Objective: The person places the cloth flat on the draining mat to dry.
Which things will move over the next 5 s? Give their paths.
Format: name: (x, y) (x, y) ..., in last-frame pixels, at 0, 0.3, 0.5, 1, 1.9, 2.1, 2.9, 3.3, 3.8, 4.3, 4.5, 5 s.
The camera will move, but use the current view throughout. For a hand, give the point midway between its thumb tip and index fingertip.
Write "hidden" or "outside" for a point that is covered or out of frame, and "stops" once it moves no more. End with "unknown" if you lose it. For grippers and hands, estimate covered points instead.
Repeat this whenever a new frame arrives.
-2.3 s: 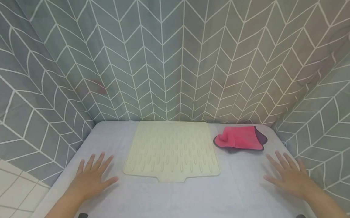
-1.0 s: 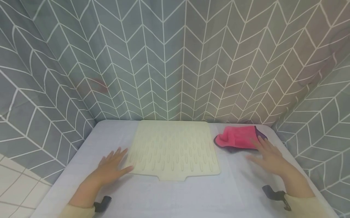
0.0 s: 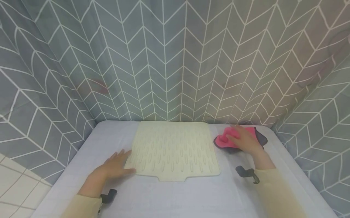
pink cloth with dark trim: (241, 138) (240, 138) (240, 138) (240, 139) (241, 140) (241, 140) (229, 137) (221, 131) (202, 126) (181, 126) (176, 128) (173, 142)
right hand: (229, 131) (226, 130) (226, 129) (224, 132) (231, 132) (233, 131) (236, 125) (228, 119) (208, 112) (188, 112) (181, 115) (168, 130)

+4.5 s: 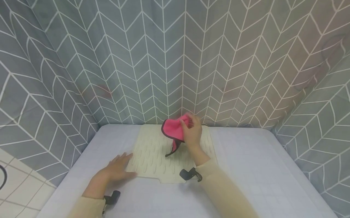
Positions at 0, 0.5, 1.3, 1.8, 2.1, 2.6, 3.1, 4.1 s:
pink cloth with dark trim: (177, 130) (174, 144) (173, 145) (175, 144) (175, 144) (175, 144) (175, 145) (176, 151)
right hand: (181, 118) (169, 132) (172, 134) (186, 130) (192, 131) (189, 135) (184, 138) (193, 158)

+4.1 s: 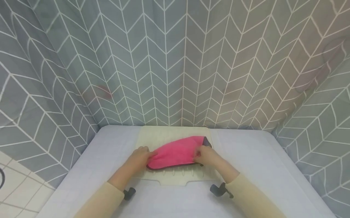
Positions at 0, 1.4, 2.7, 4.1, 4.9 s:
left hand: (153, 157) (148, 148) (146, 163) (148, 148) (151, 146)
right hand: (194, 160) (203, 138) (204, 161) (207, 141) (205, 141)

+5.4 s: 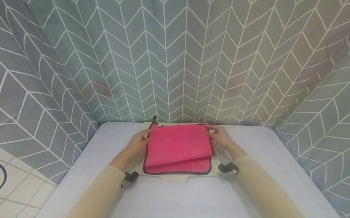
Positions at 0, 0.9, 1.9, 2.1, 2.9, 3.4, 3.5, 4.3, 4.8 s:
left hand: (149, 136) (150, 133) (151, 131) (151, 131) (151, 144) (151, 151) (151, 151) (149, 156) (148, 158)
right hand: (205, 131) (202, 131) (202, 131) (202, 131) (202, 140) (203, 146) (203, 146) (204, 153) (204, 155)

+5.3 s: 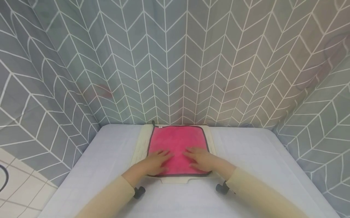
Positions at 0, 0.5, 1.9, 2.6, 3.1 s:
left hand: (170, 163) (167, 165) (161, 139) (165, 136) (164, 137)
right hand: (185, 161) (189, 164) (195, 142) (190, 134) (192, 134)

